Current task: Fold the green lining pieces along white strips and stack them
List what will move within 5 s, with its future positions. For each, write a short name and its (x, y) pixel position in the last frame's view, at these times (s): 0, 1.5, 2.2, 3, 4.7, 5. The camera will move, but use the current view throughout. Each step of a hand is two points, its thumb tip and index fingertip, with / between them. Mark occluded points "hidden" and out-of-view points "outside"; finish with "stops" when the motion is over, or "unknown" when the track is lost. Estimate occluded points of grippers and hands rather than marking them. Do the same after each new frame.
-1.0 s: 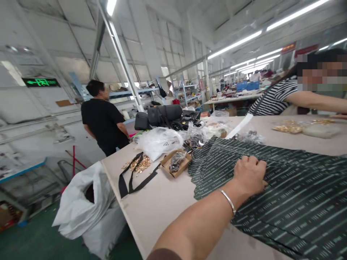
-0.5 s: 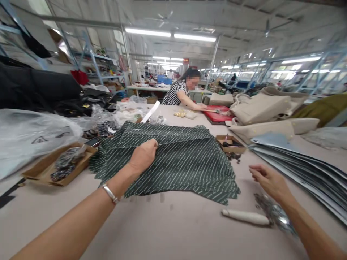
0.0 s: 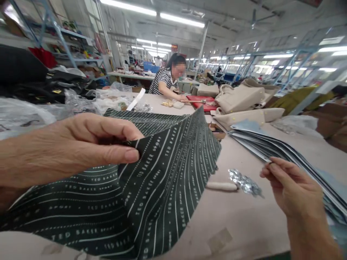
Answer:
green printed lining piece with white strip: hidden (161, 246) (161, 253) (168, 247) hidden (167, 243)
small dark snap fastener: (268, 164) (176, 207) (175, 207) hidden hidden hidden
right hand: (267, 164)/(270, 159) (179, 207)/(178, 209) (179, 208)/(175, 205) (185, 208)/(179, 208) (233, 177)/(232, 182) (227, 174)/(222, 175)

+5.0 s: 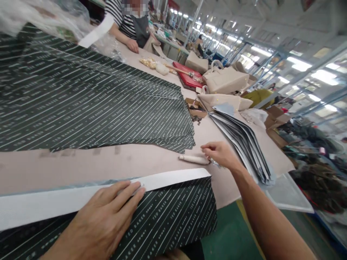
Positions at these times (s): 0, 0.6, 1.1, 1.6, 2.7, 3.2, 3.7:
green printed lining piece with white strip: (136, 217) (120, 223) (118, 225) (118, 221) (124, 217) (120, 235) (121, 230)
white-handled hand tool: (195, 159) (195, 159) (195, 159) hidden (173, 175) (165, 176) (162, 191)
small silver washer: (202, 149) (141, 185) stops
right hand: (204, 151)/(199, 151) (148, 185)/(142, 191) (149, 182)/(143, 189) (161, 164)/(157, 166) (192, 149)/(189, 167) (182, 148)/(183, 167) (137, 188)/(147, 213)

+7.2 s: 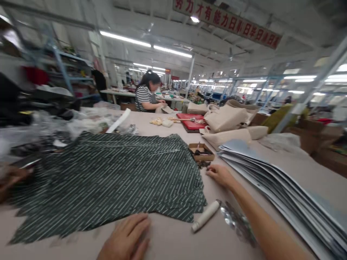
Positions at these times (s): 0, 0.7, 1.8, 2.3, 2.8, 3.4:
green printed lining piece with white strip: (114, 184) (127, 185) outside outside outside outside
left hand: (142, 235)/(148, 219) (118, 171)/(116, 165) outside outside outside outside
right hand: (205, 172)/(204, 171) (224, 178)/(223, 176) outside outside outside outside

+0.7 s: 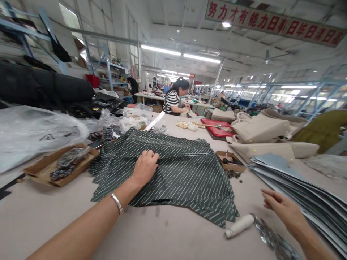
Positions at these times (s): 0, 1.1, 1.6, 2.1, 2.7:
green printed lining piece with white strip: (165, 177) outside outside outside outside
small dark snap fastener: hidden outside (155, 256) stops
left hand: (159, 164)/(157, 159) outside outside outside outside
right hand: (262, 193)/(259, 192) outside (155, 257)/(155, 258) (152, 258)/(152, 259) (153, 259)/outside

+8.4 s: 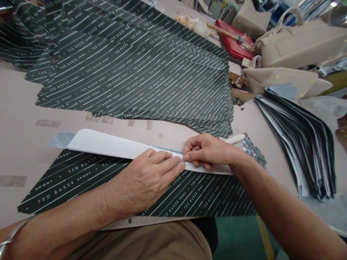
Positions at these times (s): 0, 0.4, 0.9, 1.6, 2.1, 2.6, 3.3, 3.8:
green printed lining piece with white strip: (149, 181) (149, 179) (145, 174) (154, 177) (151, 184) (153, 179) (158, 172) (157, 172)
white-handled hand tool: (232, 139) (232, 139) (235, 141) (213, 164) (210, 161) (195, 174) (160, 143) (227, 153)
left hand: (173, 177)/(182, 168) (173, 176)/(184, 168) (174, 177)/(185, 168) (175, 178)/(184, 169) (174, 176)/(184, 168) (174, 178)/(175, 179) (168, 174)/(179, 170) (172, 178)/(177, 173)
right hand: (183, 160)/(187, 159) (195, 143)/(195, 144) (229, 145)/(224, 141) (265, 139)/(241, 165) (241, 132)/(237, 162) (171, 171)/(183, 193) (132, 131)/(162, 152) (218, 129)/(226, 162)

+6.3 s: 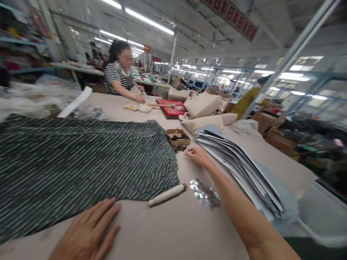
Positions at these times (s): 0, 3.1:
left hand: (117, 229)/(121, 207) (107, 139)/(103, 125)

